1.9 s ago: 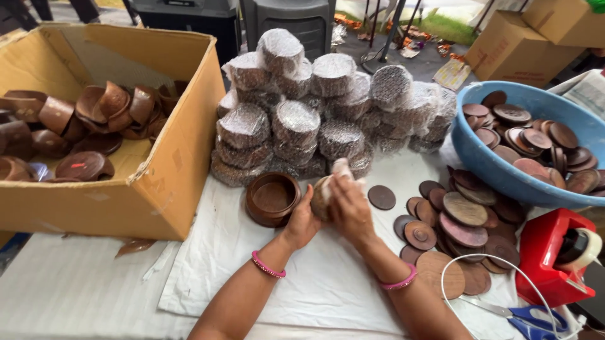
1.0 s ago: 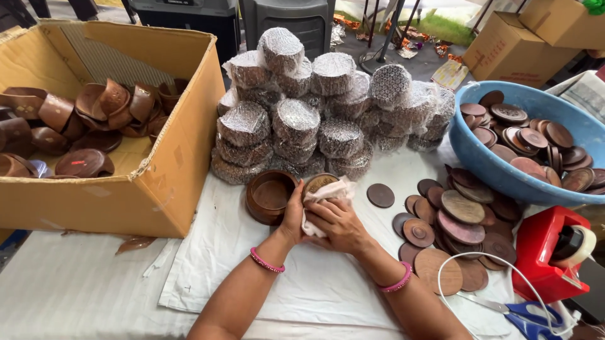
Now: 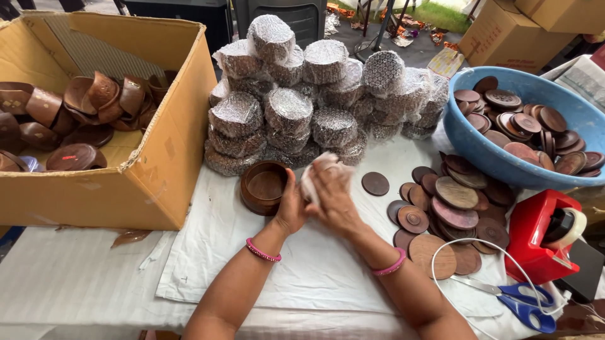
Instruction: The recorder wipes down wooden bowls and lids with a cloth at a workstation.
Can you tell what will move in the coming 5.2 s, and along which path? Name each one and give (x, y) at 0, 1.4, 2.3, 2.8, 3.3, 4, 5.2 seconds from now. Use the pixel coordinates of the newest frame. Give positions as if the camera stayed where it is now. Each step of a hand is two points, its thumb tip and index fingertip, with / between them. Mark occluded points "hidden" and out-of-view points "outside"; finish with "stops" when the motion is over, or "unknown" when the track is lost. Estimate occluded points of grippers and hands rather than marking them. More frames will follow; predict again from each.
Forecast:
white wiping cloth: (323, 174) (331, 177) (322, 182) (322, 188) (319, 182) stops
light brown carved wooden lid: hidden (315, 187) (306, 177) (308, 177) (309, 178) hidden (315, 187)
left hand: (283, 170)/(322, 165) (298, 171)/(325, 170) (291, 172)/(312, 160) (310, 179)/(327, 172) (302, 173)/(323, 171) (304, 176)/(325, 176) (301, 172)/(326, 168)
right hand: (307, 206)/(314, 169) (329, 183)/(335, 160) (310, 209)/(309, 199) (317, 199)/(318, 183) (320, 196)/(315, 180) (316, 202)/(311, 189) (324, 188)/(324, 173)

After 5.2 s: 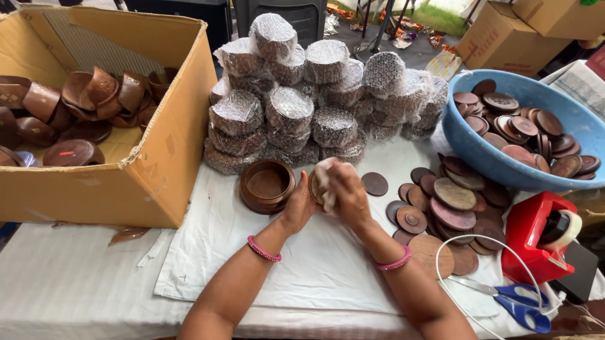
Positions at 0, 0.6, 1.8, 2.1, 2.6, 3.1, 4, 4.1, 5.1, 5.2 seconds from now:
white wiping cloth: (325, 179) (338, 182) (354, 187) (334, 182) (328, 180) (342, 181) (358, 199) (332, 197) (356, 189) (334, 182)
light brown carved wooden lid: (317, 187) hidden (327, 175) (324, 187) (321, 190) (328, 184) (327, 179) (326, 180) (327, 179) (326, 188)
left hand: (303, 172)/(328, 168) (306, 176)/(324, 173) (307, 175)/(330, 173) (312, 177)/(329, 173) (309, 176)/(327, 173) (316, 182)/(326, 171) (309, 178)/(321, 166) (310, 178)/(323, 171) stops
right hand: (326, 188)/(327, 173) (319, 197)/(317, 177) (325, 194)/(324, 179) (335, 189)/(336, 165) (327, 193)/(329, 175) (342, 188)/(343, 173) (329, 209)/(323, 201) (333, 202)/(332, 199) (325, 201)/(321, 185) (335, 192)/(333, 174)

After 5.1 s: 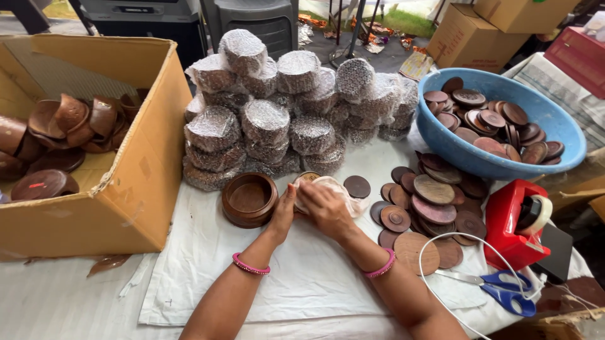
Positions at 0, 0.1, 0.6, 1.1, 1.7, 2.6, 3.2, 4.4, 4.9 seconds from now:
white wiping cloth: (334, 192) (312, 186) (316, 185) (317, 188) (312, 195) (311, 206) (335, 196) (332, 189) (337, 188)
left hand: (291, 185)/(307, 181) (293, 185)/(308, 181) (292, 186)/(300, 173) (294, 187)/(303, 176) (287, 186)/(297, 177) (285, 184)/(293, 173) (278, 181)/(299, 172) (291, 186)/(302, 174) (290, 186)/(311, 184)
right hand: (305, 205)/(299, 191) (313, 196)/(310, 179) (314, 193)/(317, 175) (315, 196)/(317, 174) (316, 196)/(315, 182) (313, 206)/(312, 202) (297, 226)/(292, 202) (303, 208)/(300, 182) (304, 203)/(305, 181)

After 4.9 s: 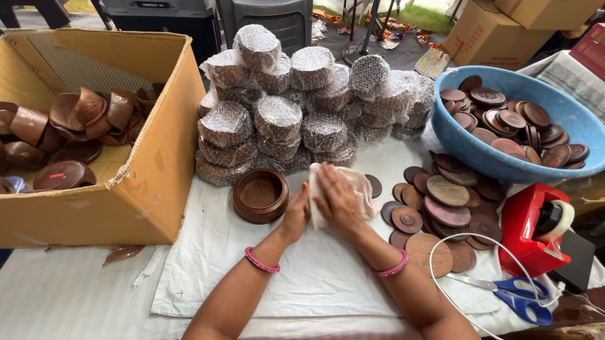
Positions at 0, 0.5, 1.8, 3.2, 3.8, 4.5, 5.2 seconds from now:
white wiping cloth: (348, 187) (339, 201) (331, 204) (355, 167) (448, 163) (449, 192) (425, 171)
light brown carved wooden lid: hidden (320, 198) (299, 169) (336, 212) (311, 189) (313, 192) (305, 184)
left hand: (301, 184)/(321, 182) (313, 191)/(314, 195) (294, 174)/(288, 164) (337, 228)/(343, 192) (327, 210)/(337, 199) (324, 209)/(333, 199) (327, 207)/(322, 192)
right hand: (314, 201)/(316, 179) (337, 184)/(326, 188) (328, 196)/(334, 195) (359, 179)/(354, 168) (441, 171)/(448, 161) (443, 201)/(472, 182) (433, 175)/(439, 172)

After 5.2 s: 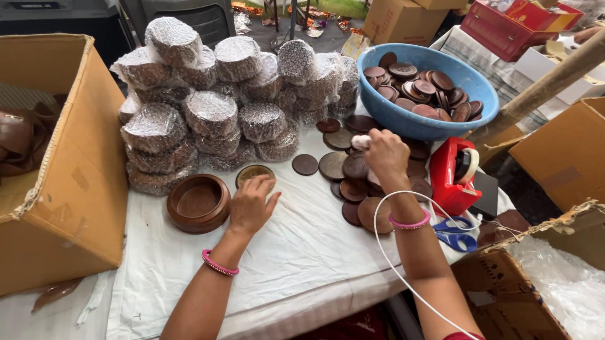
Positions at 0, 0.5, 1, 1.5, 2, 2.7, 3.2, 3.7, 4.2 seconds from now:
white wiping cloth: (361, 144) (332, 156) (251, 190) (270, 198) (256, 191) (263, 178) (268, 179) (268, 189) (269, 190)
left hand: (277, 193)/(270, 181) (289, 201)/(284, 186) (223, 173)/(251, 163) (237, 175)/(250, 166) (239, 173)/(265, 174) (243, 174)/(260, 169) (245, 175)/(261, 172) (236, 176)/(256, 171) (239, 175)/(253, 165)
right hand: (369, 146)/(373, 142) (335, 169)/(343, 160) (259, 205)/(254, 177) (271, 201)/(273, 187) (261, 196)/(259, 187) (270, 191)/(262, 175) (273, 191)/(268, 178) (266, 201)/(263, 188) (270, 200)/(267, 189)

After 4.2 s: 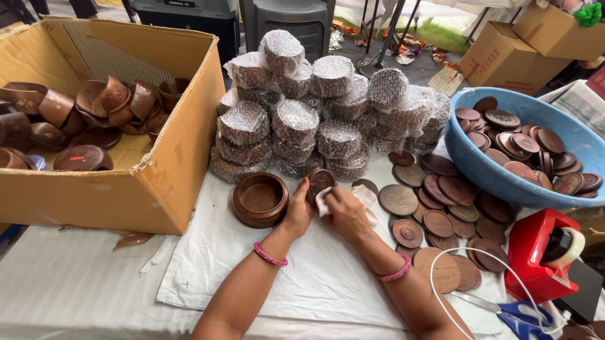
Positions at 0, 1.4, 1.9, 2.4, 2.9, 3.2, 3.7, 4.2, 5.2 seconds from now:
white wiping cloth: (329, 200) (336, 202) (332, 197) (341, 193) (340, 193) (344, 193) (340, 189) (339, 188) (333, 195)
small dark wooden lid: (320, 185) (326, 184) (329, 186) (330, 191) (328, 192) (328, 202) (327, 198) (325, 195) (321, 191)
left hand: (306, 179)/(320, 172) (309, 181)/(324, 183) (316, 182)/(331, 178) (321, 185)/(334, 175) (319, 185)/(331, 176) (322, 188)/(337, 188) (319, 186)/(334, 186) (317, 183)/(330, 182) (310, 181)/(322, 179)
right hand: (328, 210)/(327, 199) (322, 212)/(319, 198) (333, 204)/(332, 190) (335, 200)/(342, 189) (338, 200)/(342, 189) (341, 195)/(345, 186) (337, 199)/(340, 188) (340, 198)/(342, 184) (338, 206)/(336, 190)

